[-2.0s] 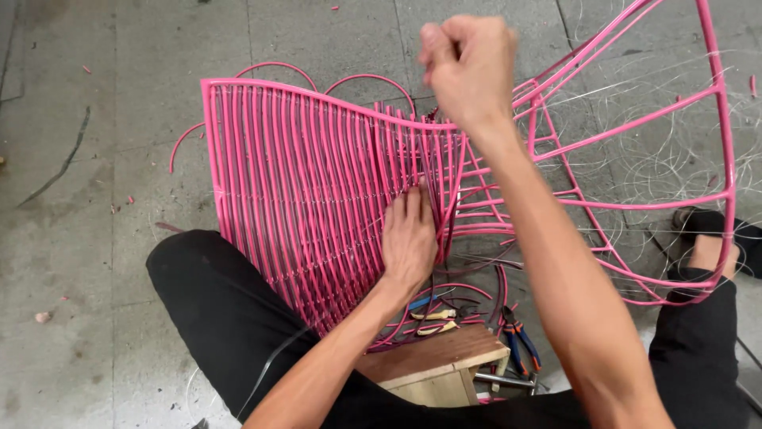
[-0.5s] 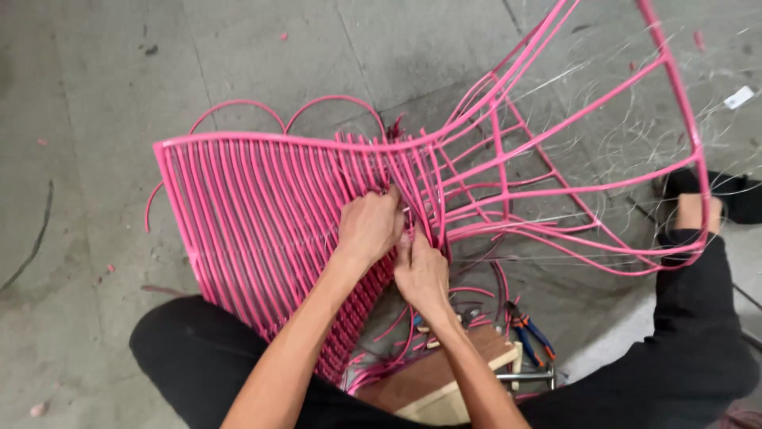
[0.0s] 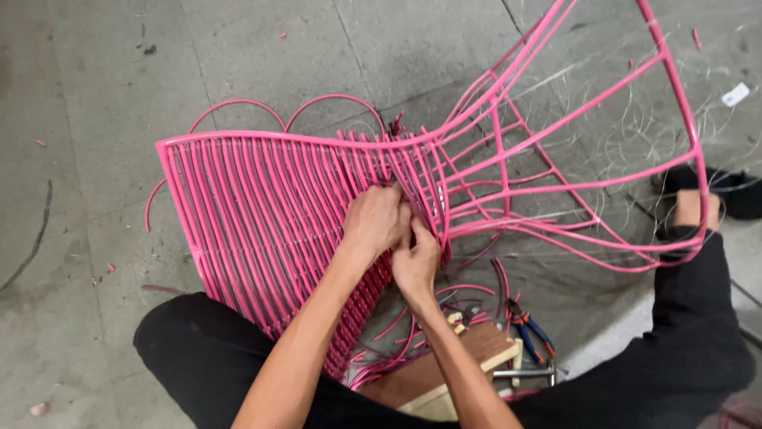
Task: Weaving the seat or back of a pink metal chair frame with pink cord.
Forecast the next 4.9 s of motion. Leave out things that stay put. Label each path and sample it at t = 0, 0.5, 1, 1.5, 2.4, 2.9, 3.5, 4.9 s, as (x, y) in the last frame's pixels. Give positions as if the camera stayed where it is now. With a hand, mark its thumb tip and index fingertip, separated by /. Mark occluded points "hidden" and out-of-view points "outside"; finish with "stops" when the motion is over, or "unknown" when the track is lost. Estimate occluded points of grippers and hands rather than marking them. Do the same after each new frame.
clear nylon binding line: (405, 222) (406, 242) (477, 297) (507, 329) (521, 332) (442, 302) (413, 283) (401, 214)
left hand: (405, 205)/(396, 199) (405, 207)/(395, 203) (475, 297)/(471, 296) (495, 321)/(482, 325) (506, 333)/(496, 330) (498, 360)/(478, 360) (445, 368)/(444, 366) (390, 206)/(397, 195)
right hand: (404, 227)/(405, 209) (412, 245)/(407, 256) (551, 336)/(536, 345) (583, 344)/(556, 366) unknown

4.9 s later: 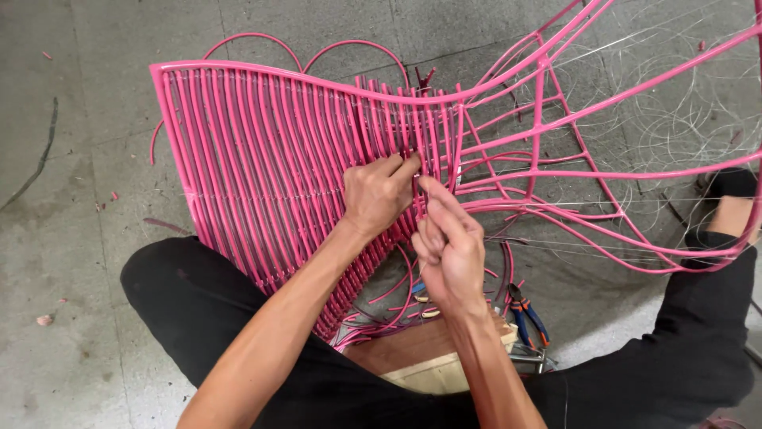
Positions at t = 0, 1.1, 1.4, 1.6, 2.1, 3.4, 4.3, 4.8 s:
clear nylon binding line: (418, 181) (423, 161) (429, 162) (429, 165) (435, 218) (425, 267) (463, 276) (438, 275)
left hand: (406, 171)/(416, 160) (424, 172)/(416, 155) (426, 179)/(420, 156) (424, 180)/(419, 162) (426, 221)/(431, 213) unknown
right hand: (435, 205)/(422, 181) (511, 141)/(450, 126) (483, 152)/(428, 162) (472, 180)/(435, 197) (470, 221)/(453, 244) (506, 235)/(484, 243) (492, 274)/(471, 293) (444, 291)/(433, 312)

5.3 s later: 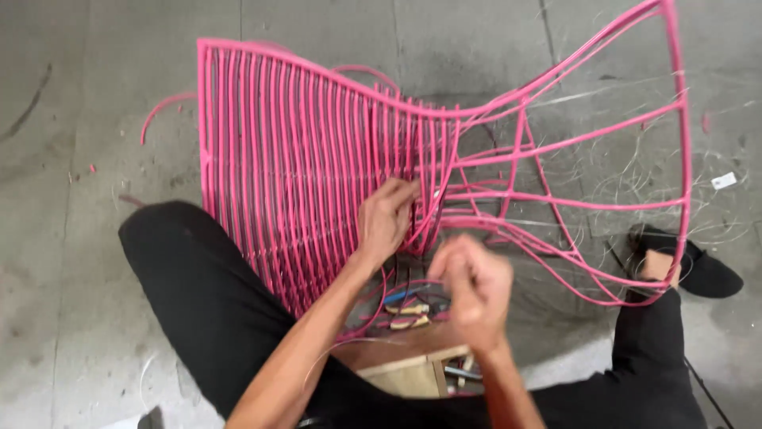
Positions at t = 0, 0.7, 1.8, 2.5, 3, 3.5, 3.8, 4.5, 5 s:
clear nylon binding line: (433, 244) (404, 148) (407, 167) (414, 171) (421, 176) (426, 204) (439, 197) (464, 223) (493, 224)
left hand: (407, 190)/(415, 179) (407, 161)/(411, 172) (404, 163)/(408, 173) (411, 167)/(414, 174) (414, 168)/(416, 175) (410, 175)/(415, 180) (422, 212)/(411, 187) (431, 227)/(434, 208) (433, 199)/(423, 174)
right hand: (454, 247)/(439, 270) (421, 89)/(409, 113) (468, 156)/(436, 148) (454, 193)/(431, 213) (465, 217)/(455, 209) (439, 224)/(428, 232) (475, 210)/(463, 220) (505, 229)/(489, 244) (535, 253)/(513, 270)

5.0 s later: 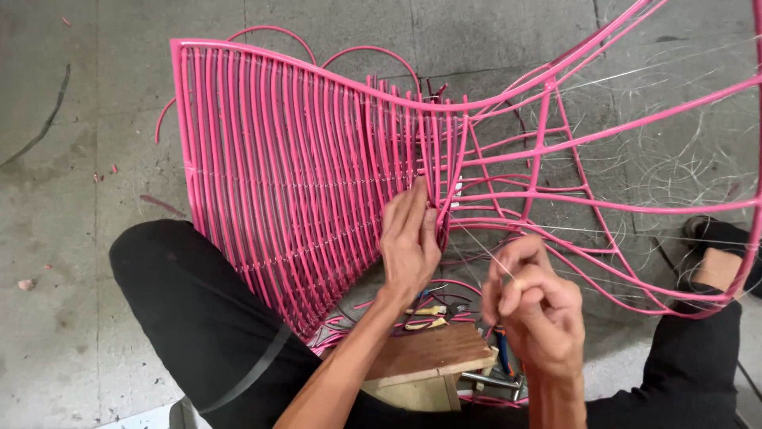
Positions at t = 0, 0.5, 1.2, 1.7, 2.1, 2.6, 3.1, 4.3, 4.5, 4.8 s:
clear nylon binding line: (488, 253) (478, 245) (461, 286) (461, 287) (464, 280) (452, 294) (473, 287) (425, 182) stops
left hand: (431, 212)/(421, 183) (455, 210)/(435, 190) (441, 224)/(438, 210) (406, 186)/(423, 162) (411, 189)/(421, 157) (416, 224)/(424, 192) (423, 212)/(426, 188) (409, 191)/(414, 172) (416, 188)/(411, 183) (422, 191)/(416, 180)
right hand: (532, 292)/(508, 306) (541, 290)/(511, 301) (517, 369)/(487, 369) (526, 328)/(497, 338) (512, 323)/(486, 337) (500, 350)/(471, 361) (544, 377)/(509, 377) (555, 153)/(526, 162) (508, 185)/(464, 175) (477, 178)/(438, 178)

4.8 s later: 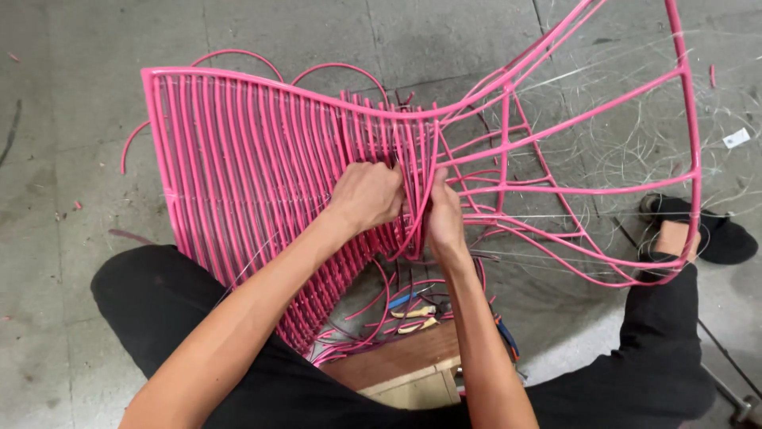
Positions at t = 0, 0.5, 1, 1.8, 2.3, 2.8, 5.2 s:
clear nylon binding line: (402, 176) (405, 180) (411, 210) (424, 258) (380, 361) (364, 299) (347, 228)
left hand: (396, 188)/(389, 179) (394, 185)/(388, 179) (391, 191)/(391, 183) (407, 271)/(404, 273) outside outside unknown
right hand: (447, 170)/(410, 175) (404, 186)/(401, 173) (406, 211)/(396, 197) (457, 243)/(447, 240) (457, 274)/(442, 272) (419, 286)/(396, 280) (397, 170)/(395, 164)

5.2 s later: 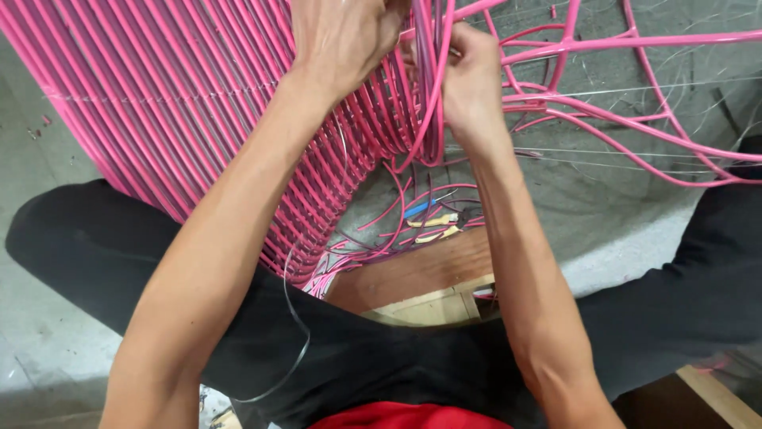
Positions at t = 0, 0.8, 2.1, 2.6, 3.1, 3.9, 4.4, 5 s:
clear nylon binding line: (343, 143) (416, 147) (452, 183) (444, 132) (434, 187) (434, 181) (435, 193) (433, 191)
right hand: (409, 51)/(406, 41) (473, 121)/(458, 124) (509, 114)/(471, 126) (527, 168)/(486, 189) (456, 193)/(433, 217) (477, 224)/(466, 269) (467, 226)/(459, 276) (488, 236)/(464, 282)

